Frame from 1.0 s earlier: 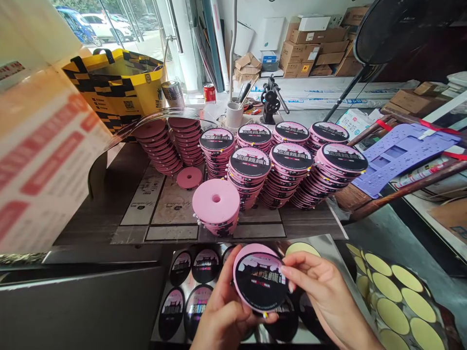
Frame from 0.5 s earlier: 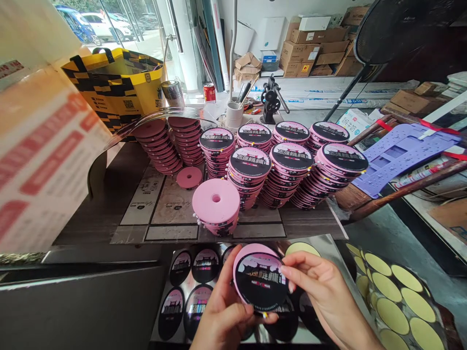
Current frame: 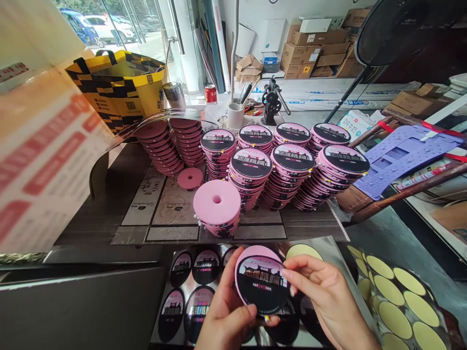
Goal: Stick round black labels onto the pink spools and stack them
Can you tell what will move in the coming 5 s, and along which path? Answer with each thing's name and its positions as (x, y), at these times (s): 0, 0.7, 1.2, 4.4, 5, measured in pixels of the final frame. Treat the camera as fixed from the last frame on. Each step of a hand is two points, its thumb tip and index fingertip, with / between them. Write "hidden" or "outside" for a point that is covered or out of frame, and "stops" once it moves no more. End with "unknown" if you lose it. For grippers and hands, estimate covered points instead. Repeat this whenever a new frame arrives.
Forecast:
pink spool: (260, 279) (261, 278) (260, 263) hidden hidden
round black label: (262, 283) (262, 279) (260, 264) hidden hidden
pink spool: (217, 201) (217, 201) (217, 201) (217, 201) (229, 259)
round black label: hidden hidden hidden (250, 223) (239, 250)
left hand: (260, 307)/(243, 251) (255, 303)/(242, 251) (252, 273)/(242, 245) (182, 230)/(180, 212) (214, 287)/(204, 237)
right hand: (281, 270)/(283, 269) (278, 266)/(280, 269) (269, 257)/(269, 244) (271, 217)/(272, 215) (254, 240)/(260, 233)

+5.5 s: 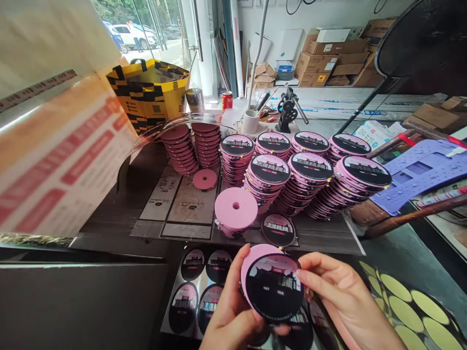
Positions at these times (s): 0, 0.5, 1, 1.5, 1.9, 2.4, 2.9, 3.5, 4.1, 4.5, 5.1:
pink spool: (267, 279) (274, 285) (275, 287) (275, 287) (275, 287) (273, 286) (271, 284) (273, 265) (276, 226) stops
round black label: (274, 287) (277, 291) (278, 293) (277, 294) (276, 294) (274, 289) (272, 287) (274, 265) (276, 224) stops
left hand: (266, 311)/(247, 249) (274, 332)/(259, 252) (281, 331)/(261, 253) (279, 315)/(260, 254) (279, 313)/(259, 254) (275, 312)/(257, 256) (276, 310)/(258, 257) (260, 261)/(251, 240) (287, 300)/(293, 271) (324, 312)/(319, 282) (316, 307)/(315, 280)
right hand: (293, 272)/(294, 271) (299, 277)/(300, 276) (299, 278)/(300, 278) (298, 279)/(299, 277) (297, 279)/(297, 277) (295, 277)/(296, 278) (292, 275)/(293, 279) (292, 249)/(286, 241) (299, 220)/(296, 214) (324, 300)/(314, 292) (327, 294)/(321, 293)

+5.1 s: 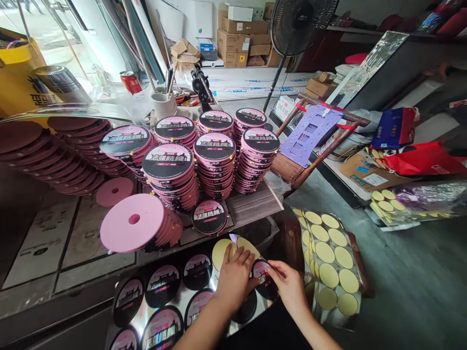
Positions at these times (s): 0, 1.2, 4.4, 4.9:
pink spool: (133, 221) (133, 221) (189, 293) (198, 293)
round black label: (264, 277) (196, 279) (202, 327) (195, 298)
left hand: (260, 281)/(257, 256) (162, 289)/(164, 276) (150, 325)/(153, 277) outside/(173, 272)
right hand: (266, 265)/(265, 264) (221, 245)/(227, 239) (203, 304)/(207, 310) (194, 281)/(200, 280)

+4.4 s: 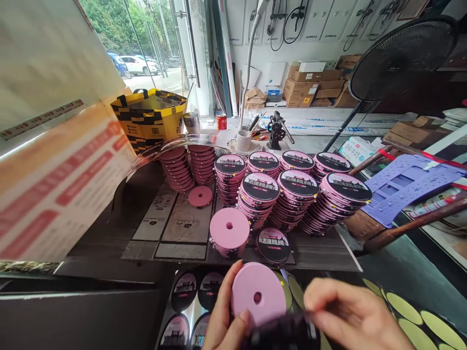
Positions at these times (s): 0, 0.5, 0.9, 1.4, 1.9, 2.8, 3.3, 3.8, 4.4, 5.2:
pink spool: (258, 297) (263, 304) (262, 301) (261, 302) (261, 301) (259, 295) (266, 262) (270, 240) stops
round black label: (283, 332) (265, 304) (264, 305) (264, 304) (264, 305) (261, 298) (266, 263) (270, 239) stops
round black label: hidden (293, 344) (293, 344) (293, 344) (293, 344) (293, 344) (293, 344) (293, 344) (293, 344) (289, 330)
left hand: (245, 302)/(237, 265) outside/(248, 270) outside/(247, 268) outside/(247, 268) (270, 346)/(248, 267) (256, 322)/(245, 267) unknown
right hand: (299, 307)/(298, 316) (280, 285)/(282, 288) (281, 288)/(283, 290) (280, 287)/(283, 289) (279, 288)/(281, 290) (277, 288)/(276, 294) unknown

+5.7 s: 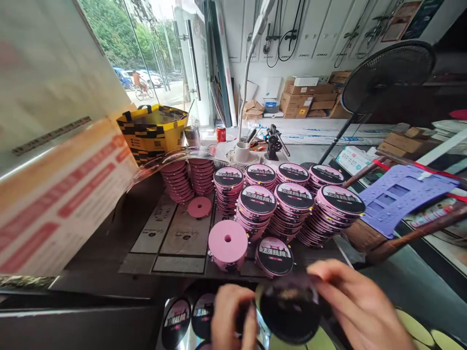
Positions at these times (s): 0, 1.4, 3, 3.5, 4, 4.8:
pink spool: (228, 240) (257, 311) hidden hidden (277, 253) (278, 254)
round black label: (289, 308) (259, 317) hidden hidden (277, 250) (278, 251)
glossy label backing sheet: (241, 332) (241, 332) (241, 332) (241, 332) (241, 332) (268, 326)
left hand: (255, 302)/(261, 294) outside/(241, 278) unknown
right hand: (317, 286)/(314, 286) (276, 296)/(278, 295) unknown

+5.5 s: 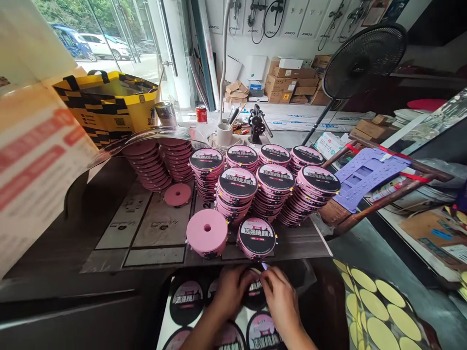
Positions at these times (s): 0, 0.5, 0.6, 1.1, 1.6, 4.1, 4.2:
pink spool: (207, 229) (207, 229) (207, 229) (207, 281) (226, 290) (257, 238) (255, 238)
round black label: (252, 287) (247, 285) (222, 254) (219, 293) (224, 297) (257, 236) (255, 236)
glossy label backing sheet: (247, 323) (235, 321) stops
left hand: (249, 274)/(253, 263) (194, 279)/(195, 259) (180, 254)/(179, 233) (191, 301)/(183, 257) outside/(202, 262) unknown
right hand: (263, 277)/(257, 283) (260, 257)/(261, 255) (240, 244)/(244, 241) (240, 277)/(245, 267) (241, 282)/(246, 278) (270, 225)/(270, 224) (268, 222)/(268, 222)

